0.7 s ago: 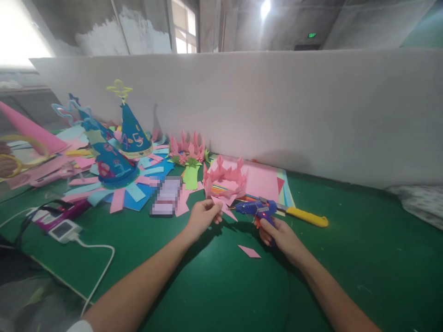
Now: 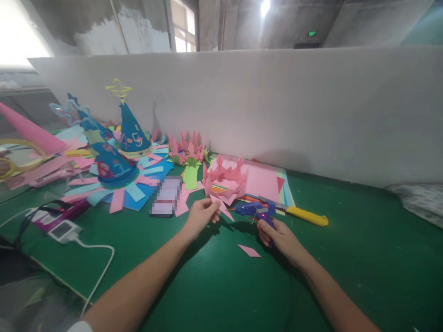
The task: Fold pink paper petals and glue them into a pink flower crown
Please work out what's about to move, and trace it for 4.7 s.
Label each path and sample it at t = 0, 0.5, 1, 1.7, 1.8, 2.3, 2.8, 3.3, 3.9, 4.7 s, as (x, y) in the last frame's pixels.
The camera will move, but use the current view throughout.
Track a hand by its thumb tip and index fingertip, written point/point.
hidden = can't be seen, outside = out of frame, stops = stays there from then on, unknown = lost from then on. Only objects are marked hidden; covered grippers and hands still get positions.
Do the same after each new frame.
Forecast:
pink diamond paper petal: (224, 207) (220, 205) (216, 200) (216, 202) (217, 205) (226, 207) (229, 199) (228, 191) (226, 164) (216, 174)
pink paper flower crown: (225, 181) (225, 181) (225, 181) (225, 181) (225, 181) (225, 181) (225, 181) (222, 181) (218, 181) (213, 183)
left hand: (222, 199)/(218, 212) (218, 197)/(215, 207) (215, 194)/(212, 204) (216, 194)/(212, 205) (217, 195)/(213, 207) (224, 203)/(223, 214) (212, 194)/(217, 203) (219, 199)/(221, 206) (215, 191)/(209, 196) (214, 188)/(210, 194)
right hand: (258, 220)/(264, 232) (258, 219)/(266, 236) (259, 220)/(267, 236) (264, 213)/(262, 215) (263, 214)/(263, 219) (243, 198)/(240, 200) (228, 187)/(231, 192) (227, 179)/(232, 183) (230, 153)/(232, 158) (219, 172)/(223, 176)

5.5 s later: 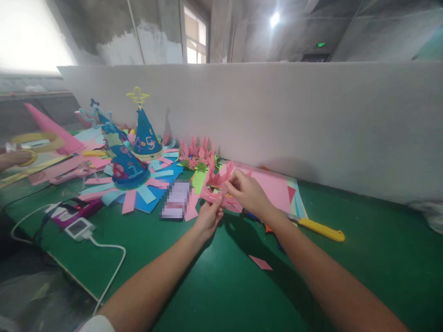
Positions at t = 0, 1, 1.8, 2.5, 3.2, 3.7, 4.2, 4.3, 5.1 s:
blue hot glue gun: (268, 225) (268, 225) (268, 225) (268, 225) (268, 225) (275, 221) (285, 214) (286, 214) (284, 221)
pink diamond paper petal: (261, 263) (261, 263) (261, 263) (261, 263) (261, 263) (261, 263) (262, 263) (263, 263) (230, 216)
left hand: (224, 195)/(220, 199) (224, 193)/(220, 199) (224, 194)/(219, 199) (224, 193)/(220, 198) (225, 202)/(225, 216) (239, 224)/(240, 231) (266, 267)/(267, 255) (266, 265)/(269, 264) (233, 214)/(236, 208)
right hand: (228, 183)/(232, 187) (226, 183)/(231, 187) (225, 186)/(219, 181) (225, 189)/(226, 193) (273, 216)/(277, 214) (280, 233)/(276, 222) (281, 228)/(282, 220) (282, 227)/(281, 225) (278, 231)/(280, 240)

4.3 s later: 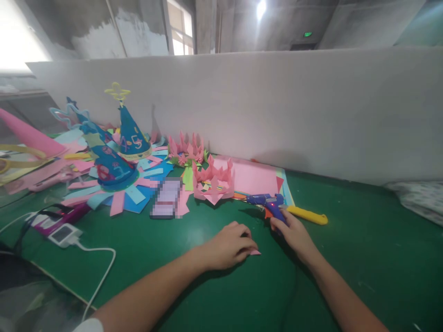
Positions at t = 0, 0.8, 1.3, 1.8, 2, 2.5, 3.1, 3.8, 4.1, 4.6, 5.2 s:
blue hot glue gun: (271, 203) (268, 210) (264, 211) (263, 211) (262, 211) (262, 212) (262, 212) (262, 211) (262, 210) (337, 189) (327, 191)
pink diamond paper petal: (253, 251) (221, 209) (222, 208) (223, 209) (223, 209) (224, 209) (222, 207) (220, 205) (220, 205) (222, 203) (225, 207)
left hand: (255, 253)/(259, 251) (224, 208)/(226, 201) (226, 207)/(219, 202) (224, 205)/(218, 201) (224, 205)/(218, 201) (224, 205)/(218, 201) (223, 202)/(216, 200) (221, 200)/(214, 198) (220, 200)/(213, 197) (222, 203)/(216, 198) (224, 205)/(217, 199)
right hand: (270, 216)/(270, 214) (266, 220)/(268, 228) (261, 222)/(264, 231) (261, 222)/(263, 232) (259, 223)/(263, 232) (260, 222)/(266, 233) (260, 222)/(266, 233) (260, 222)/(264, 231) (259, 221)/(261, 222) (338, 197)/(334, 205) (288, 193)/(289, 197)

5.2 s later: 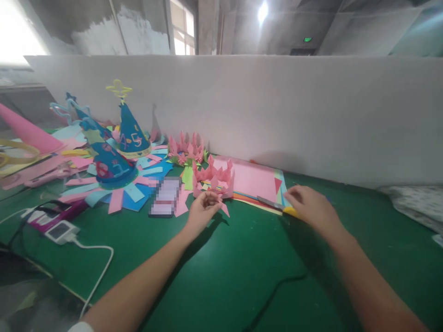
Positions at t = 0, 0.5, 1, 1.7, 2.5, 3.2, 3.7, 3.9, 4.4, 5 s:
pink diamond paper petal: (224, 207) (223, 206) (223, 205) (215, 191) (221, 169) (214, 179) (214, 179) (213, 179) stops
left hand: (223, 205)/(216, 199) (225, 205)/(215, 197) (223, 204)/(211, 197) (197, 193)/(199, 198) (220, 196)/(216, 189) (221, 197)/(217, 190) (221, 197)/(216, 189) stops
right hand: (286, 195)/(286, 199) (225, 201)/(222, 203) (224, 200)/(219, 201) (214, 186)/(215, 191) (224, 163)/(223, 165) (219, 176)/(218, 180) (217, 179)/(218, 184) (216, 177)/(217, 183) (217, 182)/(215, 187) (218, 182)/(216, 185)

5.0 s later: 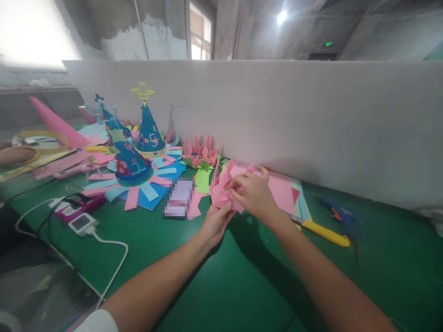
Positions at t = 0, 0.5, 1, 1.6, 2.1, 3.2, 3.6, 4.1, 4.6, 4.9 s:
pink paper flower crown: (230, 190) (231, 190) (230, 190) (230, 190) (230, 190) (238, 181) (231, 163) (233, 163) (239, 159) (240, 153)
left hand: (234, 201)/(231, 194) (233, 200)/(234, 199) (232, 200)/(232, 201) (231, 200)/(234, 200) (231, 200)/(233, 200) (230, 188)/(234, 194) (225, 174)/(223, 178) (226, 175)/(225, 180) (234, 170)/(232, 175) (236, 164)/(233, 169)
right hand: (234, 187)/(232, 190) (234, 186)/(232, 190) (233, 187)/(231, 190) (234, 186)/(231, 191) (234, 187)/(232, 192) (236, 206)/(237, 201) (274, 208)/(269, 205) (305, 224)/(295, 211) (267, 200)/(264, 188) (252, 200)/(251, 185)

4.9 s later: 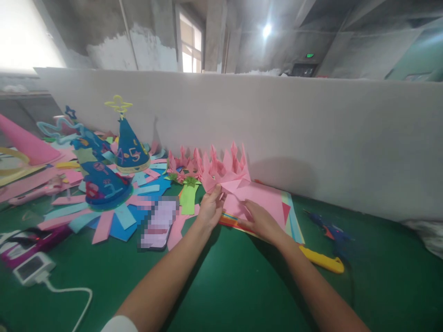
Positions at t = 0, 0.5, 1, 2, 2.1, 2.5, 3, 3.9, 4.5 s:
pink paper flower crown: (225, 172) (224, 166) (241, 178) (238, 182) (240, 182) (238, 186) stops
left hand: (221, 184)/(218, 189) (220, 176)/(217, 180) (237, 186)/(235, 188) (227, 194)/(227, 193) (228, 194)/(228, 193) (228, 215)/(229, 207) (232, 240)/(242, 243) (228, 240)/(236, 238) (228, 239)/(234, 238)
right hand: (240, 220)/(240, 202) (244, 220)/(240, 202) (243, 222)/(242, 206) (243, 222)/(241, 208) (243, 222)/(241, 209) (243, 221)/(240, 207) (245, 216)/(243, 215) (242, 219)/(240, 221) (242, 219)/(237, 222)

